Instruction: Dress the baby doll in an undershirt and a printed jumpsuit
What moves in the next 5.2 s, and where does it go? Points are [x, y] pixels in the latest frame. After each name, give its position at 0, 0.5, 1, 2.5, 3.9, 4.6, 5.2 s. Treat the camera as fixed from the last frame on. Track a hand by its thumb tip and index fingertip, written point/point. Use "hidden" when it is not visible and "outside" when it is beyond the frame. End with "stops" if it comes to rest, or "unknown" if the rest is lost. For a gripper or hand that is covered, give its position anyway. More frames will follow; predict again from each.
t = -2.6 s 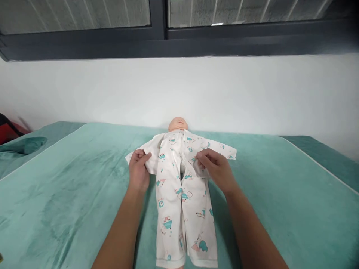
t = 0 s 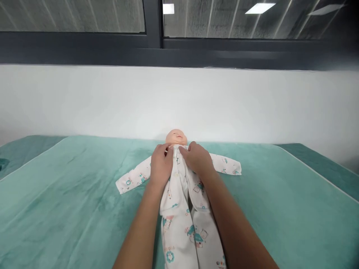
left hand: [171, 148]/[174, 147] [176, 147]/[178, 151] [180, 148]/[181, 148] [179, 146]/[181, 144] [175, 153]/[179, 148] [178, 151]/[181, 147] [173, 151]/[179, 149]
right hand: [184, 148]/[189, 153] [185, 147]/[184, 151] [185, 147]/[183, 148] [182, 152]/[178, 153] [185, 151]/[181, 153] stops

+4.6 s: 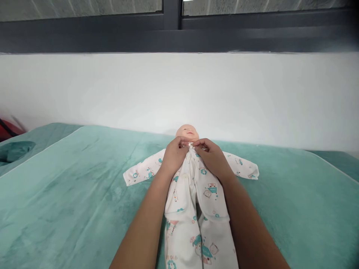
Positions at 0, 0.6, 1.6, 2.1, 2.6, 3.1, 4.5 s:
white printed baby shirt: [192, 178] [193, 178] [194, 178] [191, 177] [194, 175] [195, 176] [193, 168]
left hand: [189, 148]/[192, 143] [184, 147]/[190, 145] [185, 155]/[189, 157] [187, 157]/[187, 160] [193, 157]/[196, 160] [194, 162]/[194, 160] [190, 174]/[187, 182]
right hand: [197, 149]/[193, 147] [197, 150]/[193, 147] [195, 156]/[207, 163] [198, 162]/[204, 169] [199, 159]/[198, 162] [198, 165]/[195, 162] [198, 185]/[209, 192]

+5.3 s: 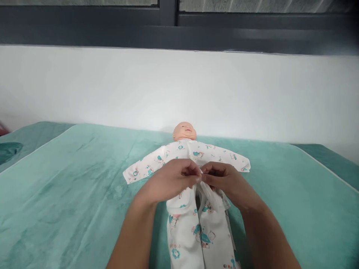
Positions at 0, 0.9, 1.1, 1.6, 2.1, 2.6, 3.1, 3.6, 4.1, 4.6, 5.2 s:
left hand: [198, 177]/[198, 181] [191, 178]/[189, 186] [190, 179]/[187, 186] [196, 175]/[191, 183] [201, 179]/[193, 183] [198, 179]/[197, 177] [199, 177]/[196, 181] [201, 177]/[198, 178] [198, 177]/[196, 176] [198, 177]/[196, 175] [192, 179]/[196, 177]
right hand: [201, 177]/[202, 180] [202, 183]/[199, 180] [202, 183]/[199, 180] [201, 182]/[198, 179] [201, 184]/[196, 177] [201, 184]/[200, 178] [201, 184]/[201, 179] [203, 177]/[201, 178] [201, 181]/[199, 176] stops

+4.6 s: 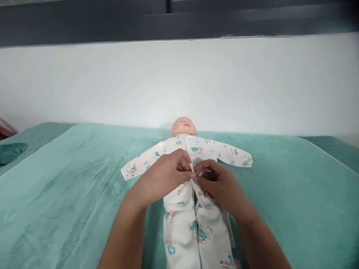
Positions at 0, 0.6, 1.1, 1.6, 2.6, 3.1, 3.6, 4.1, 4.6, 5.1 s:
white printed baby shirt: [191, 161] [191, 162] [191, 162] [191, 163] [191, 164] [193, 169] [188, 168] [189, 169] [190, 168] [187, 169]
left hand: [192, 172]/[190, 170] [186, 175]/[190, 172] [185, 176]/[190, 171] [189, 164]/[190, 167] [186, 159]/[190, 156] [182, 147]/[186, 142] [157, 157]/[160, 146] [133, 162]/[135, 153] [121, 170]/[127, 155] [164, 179]/[166, 166]
right hand: [195, 176]/[196, 174] [195, 176]/[196, 175] [196, 177]/[197, 175] [196, 173]/[197, 173] [189, 196]/[192, 204] [217, 158]/[212, 150] [240, 156]/[246, 153] [243, 152]/[245, 154] [249, 152]/[255, 151] [204, 166]/[206, 151]

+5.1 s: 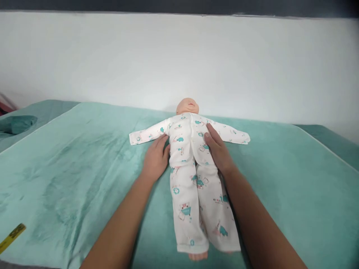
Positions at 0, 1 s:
left hand: [169, 146]/[171, 137] [186, 250]/[193, 227]
right hand: [205, 134]/[207, 124] [209, 258]/[202, 259]

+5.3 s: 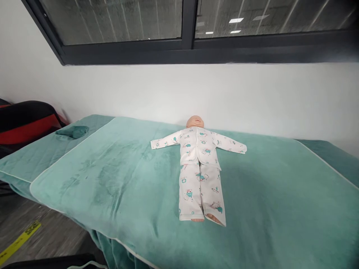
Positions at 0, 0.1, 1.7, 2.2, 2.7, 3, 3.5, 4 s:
cream baby garment: hidden hidden hidden hidden hidden [254, 149] [278, 192] [278, 192]

